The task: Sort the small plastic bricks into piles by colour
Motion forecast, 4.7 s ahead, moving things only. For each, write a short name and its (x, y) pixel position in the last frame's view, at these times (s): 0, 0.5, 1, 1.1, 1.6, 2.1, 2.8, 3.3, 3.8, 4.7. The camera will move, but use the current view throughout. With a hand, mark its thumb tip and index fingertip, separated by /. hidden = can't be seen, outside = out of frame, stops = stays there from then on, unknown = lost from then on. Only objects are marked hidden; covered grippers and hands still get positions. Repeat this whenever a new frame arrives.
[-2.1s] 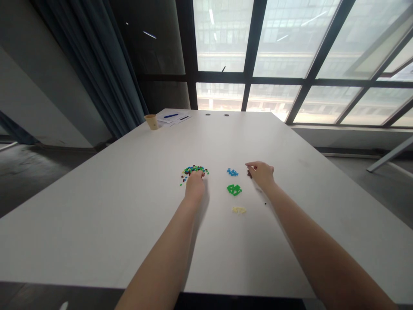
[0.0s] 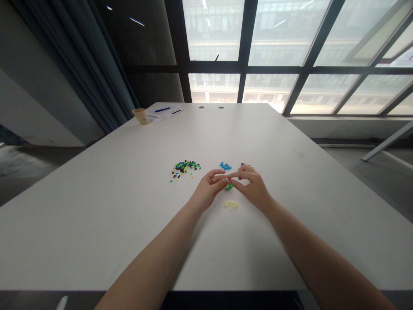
small pale yellow brick: (228, 178) (228, 181) (228, 181) (228, 182) (224, 206) hidden hidden hidden hidden hidden
small pale yellow brick: hidden hidden hidden hidden hidden hidden (200, 177) (225, 182) (228, 178) (232, 188)
left hand: (228, 180)/(224, 173) (229, 180)/(226, 175) (230, 181)/(227, 177) (228, 181)/(225, 177) (214, 173)/(213, 173) (188, 178)/(190, 176) (201, 178)/(199, 181) (225, 185)/(226, 185) (226, 181)/(227, 177) (222, 178)/(222, 179)
right hand: (230, 179)/(226, 178) (229, 180)/(224, 177) (229, 182)/(227, 182) (229, 184)/(227, 184) (225, 208)/(223, 207) (240, 173)/(239, 181) (237, 176)/(240, 184) (228, 184)/(227, 185) (231, 179)/(229, 178) (234, 189)/(233, 192)

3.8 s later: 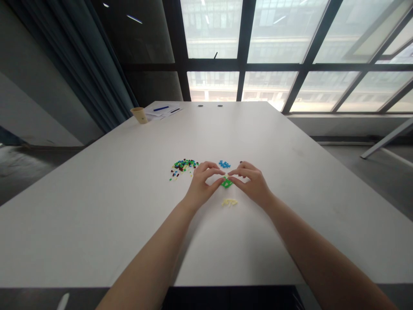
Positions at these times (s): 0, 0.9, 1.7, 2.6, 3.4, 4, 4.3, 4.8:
small pale yellow brick: (226, 176) (231, 186) hidden hidden hidden hidden hidden hidden
small green brick: hidden hidden hidden hidden (227, 180) (229, 178) (235, 182) (232, 181)
left hand: (225, 179)/(225, 175) (221, 176)/(221, 177) (200, 167)/(201, 167) (188, 172)/(191, 174) (226, 180)/(226, 182) (226, 178)/(226, 179) (204, 172)/(203, 169) (192, 179)/(195, 175)
right hand: (230, 177)/(228, 176) (233, 187)/(232, 189) (236, 186)/(244, 191) (238, 178)/(251, 184) (232, 184)/(229, 179) (234, 179)/(230, 180) (239, 181)/(236, 183) (237, 180)/(233, 181)

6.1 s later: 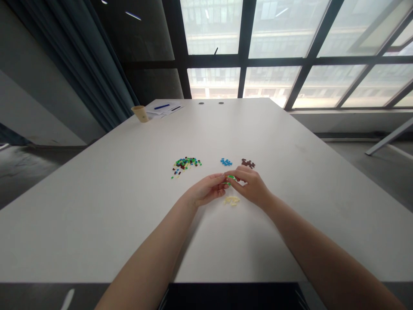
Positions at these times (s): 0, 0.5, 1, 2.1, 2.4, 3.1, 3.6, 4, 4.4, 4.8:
tiny orange-yellow brick: (226, 177) (226, 176) (228, 176) (261, 184) (264, 202) (266, 209) stops
small brown brick: hidden hidden hidden hidden hidden hidden hidden (185, 165) (207, 162) (228, 174)
left hand: (226, 176)/(230, 178) (229, 177)/(230, 178) (226, 175)/(227, 176) (198, 168)/(198, 167) (192, 174)/(194, 171) (186, 170)/(189, 166) (185, 171)/(191, 169) (188, 168)/(190, 165) (206, 165)/(202, 160) (229, 175)/(223, 169)
right hand: (231, 179)/(225, 178) (231, 178)/(224, 178) (231, 178)/(226, 175) (265, 183)/(264, 185) (266, 200)/(265, 203) (271, 186)/(273, 191) (268, 179)/(272, 186) (268, 179)/(272, 187) (262, 177)/(265, 186) (243, 184)/(239, 180)

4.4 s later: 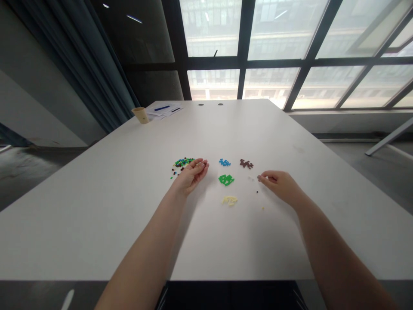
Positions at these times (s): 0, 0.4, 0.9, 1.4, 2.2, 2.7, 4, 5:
small brown brick: (205, 163) (226, 174) (233, 183) (249, 166) (251, 166) hidden hidden hidden
small brown brick: hidden hidden hidden hidden (185, 168) (204, 164) (233, 177) (252, 167)
left hand: (204, 165)/(201, 161) (227, 175)/(221, 170) (234, 183)/(230, 176) (205, 166)/(205, 165) (183, 170)/(188, 168) (203, 163)/(203, 160) (236, 181)/(232, 178) (186, 176)/(184, 173)
right hand: (259, 177)/(262, 185) (240, 184)/(236, 180) (238, 184)/(234, 183) (251, 167)/(249, 169) (254, 164)/(251, 164) (251, 168)/(247, 167) (238, 178)/(235, 179) (254, 168)/(254, 168)

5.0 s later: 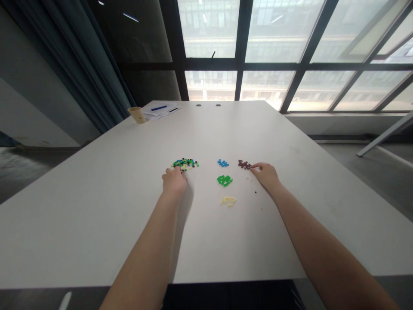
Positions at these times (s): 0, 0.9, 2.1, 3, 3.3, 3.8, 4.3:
small pale yellow brick: hidden hidden (229, 181) (230, 181) (230, 181) (235, 198) (235, 199)
left hand: (184, 177)/(182, 173) (181, 171)/(184, 171) (231, 180)/(228, 177) (232, 181)/(231, 178) (233, 182)/(231, 179) (189, 175)/(187, 170) (184, 181)/(187, 177)
right hand: (252, 169)/(251, 168) (258, 171)/(252, 169) (232, 183)/(228, 180) (233, 182)/(228, 178) (233, 182)/(229, 180) (239, 198)/(235, 197) (242, 191)/(240, 193)

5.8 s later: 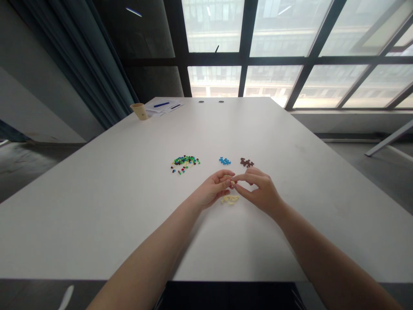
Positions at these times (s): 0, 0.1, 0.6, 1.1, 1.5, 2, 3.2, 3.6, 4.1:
small pale yellow brick: (232, 183) (233, 182) (232, 182) (238, 199) (236, 202) (237, 206) hidden hidden hidden
left hand: (233, 181)/(233, 176) (233, 182)/(233, 176) (233, 182)/(233, 176) (216, 168)/(212, 166) (206, 163)/(202, 162) (192, 167)/(194, 164) (227, 174)/(228, 175) (231, 177)/(231, 176) (232, 178)/(231, 176)
right hand: (236, 183)/(232, 182) (236, 183)/(232, 182) (236, 183)/(233, 182) (242, 198)/(237, 199) (241, 201)/(236, 202) (241, 180)/(243, 184) (238, 181)/(235, 178) stops

